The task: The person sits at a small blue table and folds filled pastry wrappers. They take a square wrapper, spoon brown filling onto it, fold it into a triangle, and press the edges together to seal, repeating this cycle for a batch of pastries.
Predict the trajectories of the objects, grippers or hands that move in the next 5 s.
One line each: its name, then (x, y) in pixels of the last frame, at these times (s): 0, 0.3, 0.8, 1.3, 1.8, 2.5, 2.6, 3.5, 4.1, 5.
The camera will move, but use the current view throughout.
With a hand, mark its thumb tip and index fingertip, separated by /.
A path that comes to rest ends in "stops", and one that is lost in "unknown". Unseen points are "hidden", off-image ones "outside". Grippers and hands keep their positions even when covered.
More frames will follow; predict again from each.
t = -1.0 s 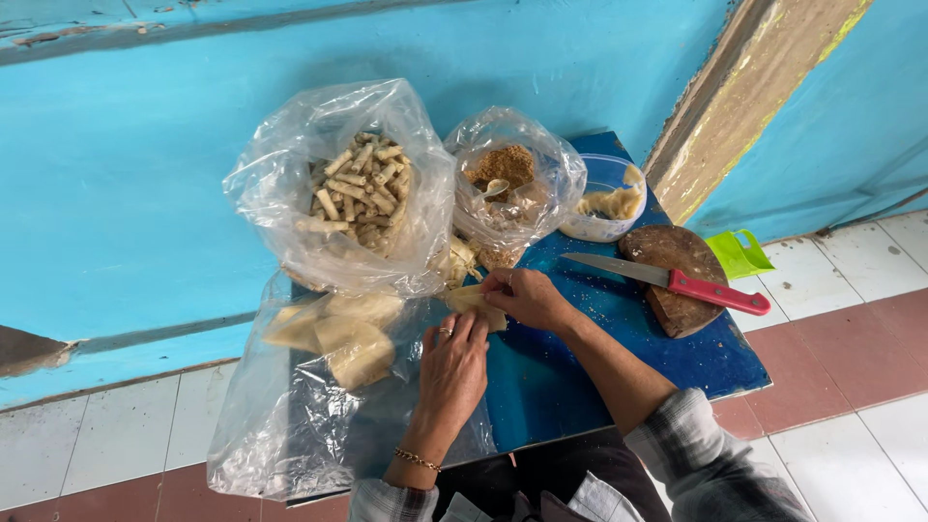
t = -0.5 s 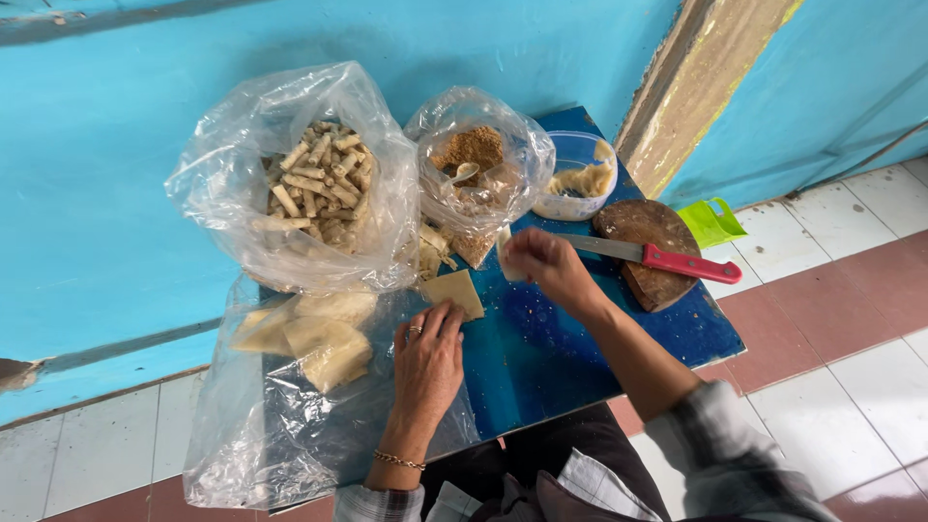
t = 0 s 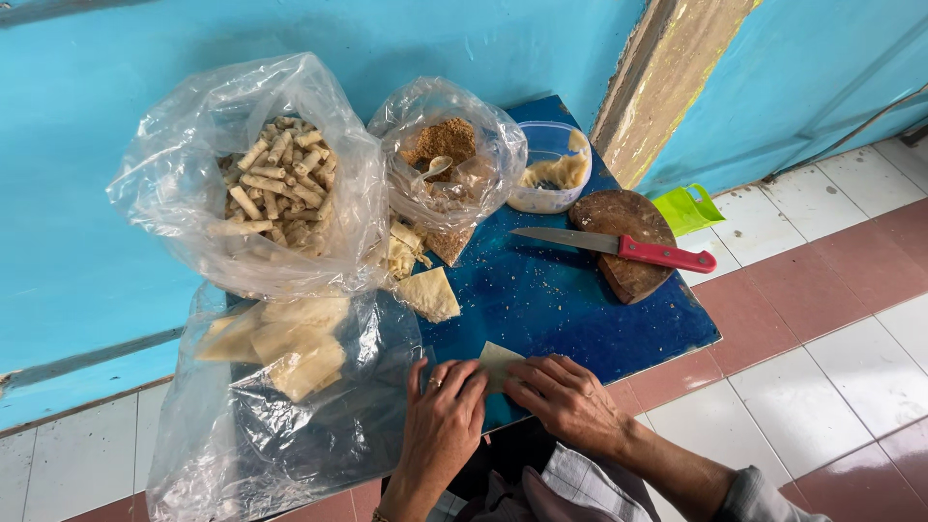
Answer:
left hand: (483, 392)/(483, 373) (484, 395)/(483, 377) (493, 397)/(494, 378) (493, 398)/(491, 379) (490, 396)/(488, 378) (493, 402)/(490, 381) (493, 399)/(490, 379) (496, 394)/(492, 377) (513, 394)/(510, 376) (509, 395)/(507, 378)
right hand: (525, 402)/(505, 381) (579, 255)/(575, 227) (536, 221)/(543, 182) (531, 218)/(534, 188) (532, 224)/(534, 184) (527, 364)/(498, 354) (538, 363)/(494, 352) (539, 366)/(516, 366) (460, 159)/(451, 153) (451, 163)/(447, 164)

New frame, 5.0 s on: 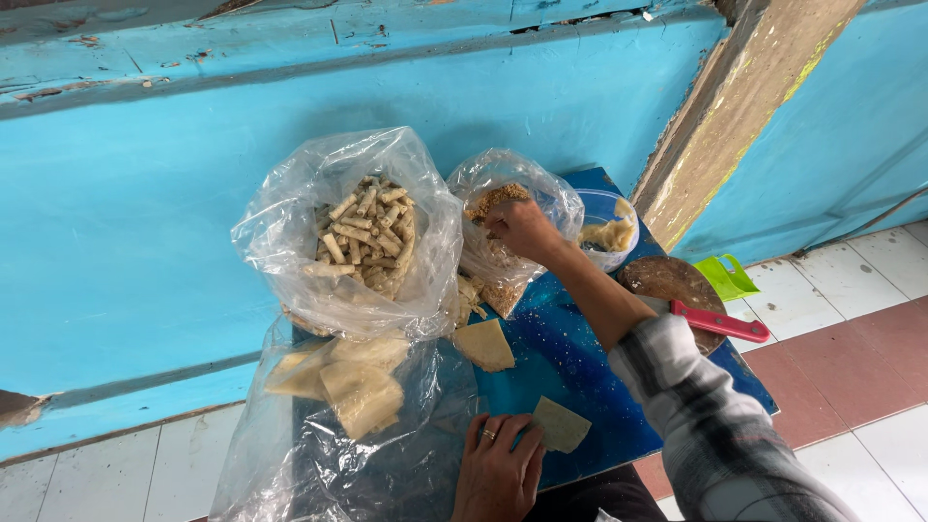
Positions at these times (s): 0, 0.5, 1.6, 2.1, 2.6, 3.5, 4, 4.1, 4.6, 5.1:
small clear plastic spoon: hidden (501, 219) (546, 422) (545, 418) (543, 412) (551, 407) (525, 248) (512, 219) hidden hidden
left hand: (540, 453)/(538, 434) (531, 446)/(529, 430) (518, 439)/(507, 411) (520, 441)/(509, 411) (520, 442)/(510, 415) (514, 440)/(505, 419) (518, 446)/(508, 438) (520, 446)/(512, 439) (515, 441)/(508, 441) (505, 438)/(499, 423)
right hand: (491, 223)/(486, 223) (519, 227)/(512, 221) (571, 432)/(561, 420) (582, 429)/(567, 417) (582, 426)/(567, 415) (583, 414)/(573, 404) (559, 247)/(552, 242) (532, 224)/(522, 215) (572, 427)/(580, 411) (553, 426)/(560, 404)

